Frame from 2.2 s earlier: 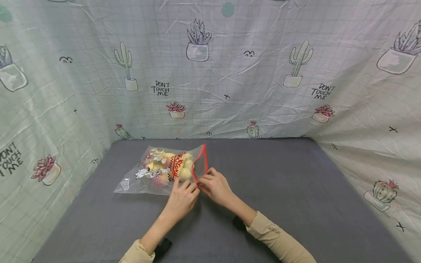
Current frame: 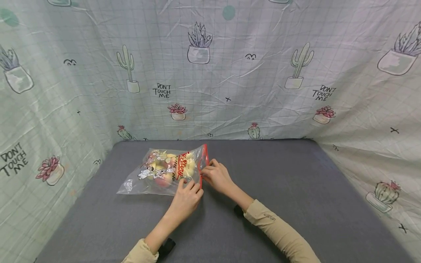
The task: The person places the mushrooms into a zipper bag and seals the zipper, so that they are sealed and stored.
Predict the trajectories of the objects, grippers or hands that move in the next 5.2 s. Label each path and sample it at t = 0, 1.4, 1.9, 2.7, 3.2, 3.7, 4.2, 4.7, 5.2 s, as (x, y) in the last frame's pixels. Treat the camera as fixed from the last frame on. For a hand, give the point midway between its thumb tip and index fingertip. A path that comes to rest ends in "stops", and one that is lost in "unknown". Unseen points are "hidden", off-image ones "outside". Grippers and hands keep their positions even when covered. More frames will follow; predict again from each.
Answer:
right hand: (199, 176) (199, 172) (201, 171) (202, 167) (203, 165) (202, 162) (202, 159) stops

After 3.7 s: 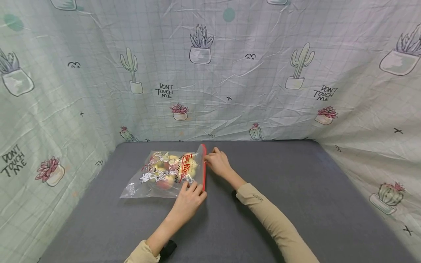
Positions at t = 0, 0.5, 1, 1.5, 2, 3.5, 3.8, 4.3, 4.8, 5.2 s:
right hand: (203, 162) (203, 158) (204, 157) (204, 156) (204, 155) (202, 150) (203, 149) (203, 147) (202, 145) (201, 142)

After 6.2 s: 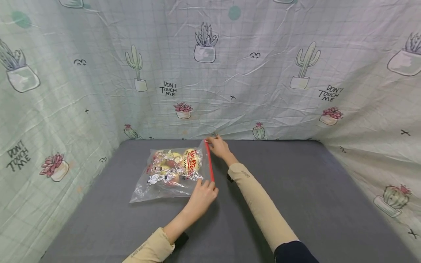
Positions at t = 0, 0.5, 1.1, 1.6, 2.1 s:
left hand: (211, 192) (213, 194) (214, 198) (205, 202) (187, 201)
right hand: (206, 143) (210, 149) (219, 156) (229, 162) (242, 174)

